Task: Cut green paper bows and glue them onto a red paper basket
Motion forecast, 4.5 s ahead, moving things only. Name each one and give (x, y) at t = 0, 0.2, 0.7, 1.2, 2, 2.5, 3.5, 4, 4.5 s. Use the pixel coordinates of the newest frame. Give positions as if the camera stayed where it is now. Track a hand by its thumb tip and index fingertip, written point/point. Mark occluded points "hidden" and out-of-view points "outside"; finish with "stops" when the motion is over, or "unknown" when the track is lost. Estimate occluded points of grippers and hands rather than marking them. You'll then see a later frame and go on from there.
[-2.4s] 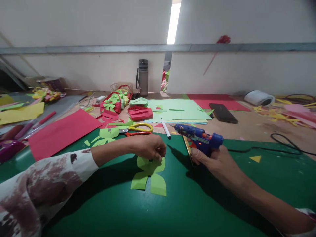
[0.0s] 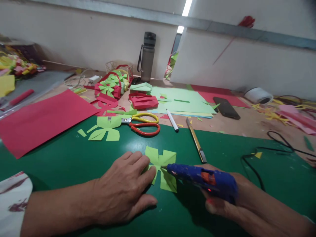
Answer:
blue hot glue gun: (205, 180) (201, 181) (197, 180) (201, 183) (200, 185) (197, 185) (203, 191) (208, 177) (210, 150)
left hand: (158, 202)/(152, 180) (158, 202)/(157, 177) (156, 200)/(155, 178) (155, 200)/(155, 180) (155, 197)/(155, 180) (155, 195)/(155, 180) stops
right hand: (203, 198)/(194, 180) (199, 198)/(191, 182) (201, 203)/(188, 175) (199, 198)/(188, 171) (198, 201)/(186, 173) (198, 201)/(185, 174) (210, 200)/(186, 172) (208, 186)/(234, 225) unknown

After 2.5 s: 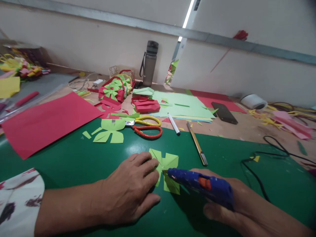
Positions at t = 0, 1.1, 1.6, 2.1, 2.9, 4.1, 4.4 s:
blue hot glue gun: (202, 185) (207, 190) (213, 177) (212, 153) (211, 134) stops
right hand: (202, 202)/(188, 176) (212, 201)/(190, 174) (211, 186)/(236, 224) unknown

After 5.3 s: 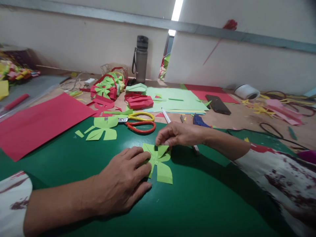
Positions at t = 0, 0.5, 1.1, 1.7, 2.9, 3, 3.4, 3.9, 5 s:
left hand: (152, 183)/(152, 174) (151, 183)/(152, 175) (151, 184)/(153, 174) (156, 204)/(161, 175) (156, 201)/(160, 176) (156, 200)/(160, 176) (156, 198)/(158, 169) (151, 190)/(150, 175) (151, 187)/(150, 175)
right hand: (165, 148)/(158, 148) (164, 149)/(159, 148) (157, 141)/(159, 146) (162, 150)/(155, 146) (165, 146)/(156, 142) (165, 146)/(157, 141) (163, 142)/(159, 141) (162, 145)/(157, 145) (175, 152)/(174, 153)

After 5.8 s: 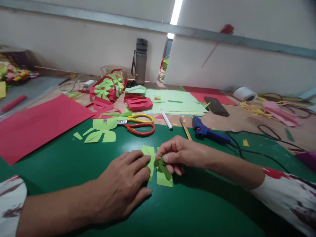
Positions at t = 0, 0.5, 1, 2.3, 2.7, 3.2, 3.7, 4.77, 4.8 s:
left hand: (151, 189)/(148, 180) (151, 188)/(148, 179) (150, 189)/(148, 179) (151, 188)/(149, 179) (154, 187)/(154, 174) (152, 165)/(156, 170) (157, 164)/(155, 173) (156, 164)/(158, 170) (156, 164)/(158, 171)
right hand: (160, 161)/(158, 163) (162, 163)/(164, 163) (162, 164)/(164, 163) (167, 160)/(165, 164) (166, 161)/(165, 164) (166, 161)/(165, 163) (165, 158)/(167, 158) (167, 165)/(168, 172) (167, 165)/(168, 172)

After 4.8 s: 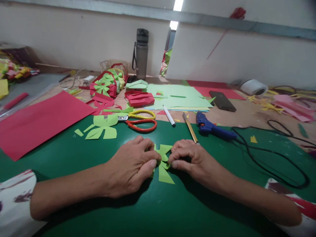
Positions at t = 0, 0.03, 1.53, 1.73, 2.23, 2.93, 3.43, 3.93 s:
left hand: (158, 161)/(160, 168) (158, 161)/(160, 168) (154, 174)/(157, 174) (155, 178)/(156, 175) (156, 183)/(162, 171) (156, 185)/(159, 172) (155, 184)/(160, 170) (156, 183)/(159, 170)

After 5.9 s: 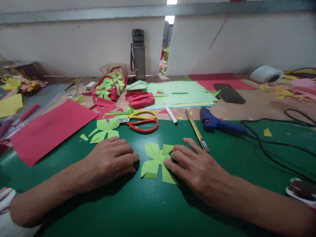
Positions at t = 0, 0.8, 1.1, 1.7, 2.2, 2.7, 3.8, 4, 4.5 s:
left hand: (136, 165)/(138, 159) (154, 156)/(151, 165) (154, 161)/(152, 167) (154, 158)/(151, 165) (154, 158)/(152, 165) (154, 159)/(151, 165) (147, 147)/(147, 151) (145, 140)/(145, 147) (153, 151)/(150, 150)

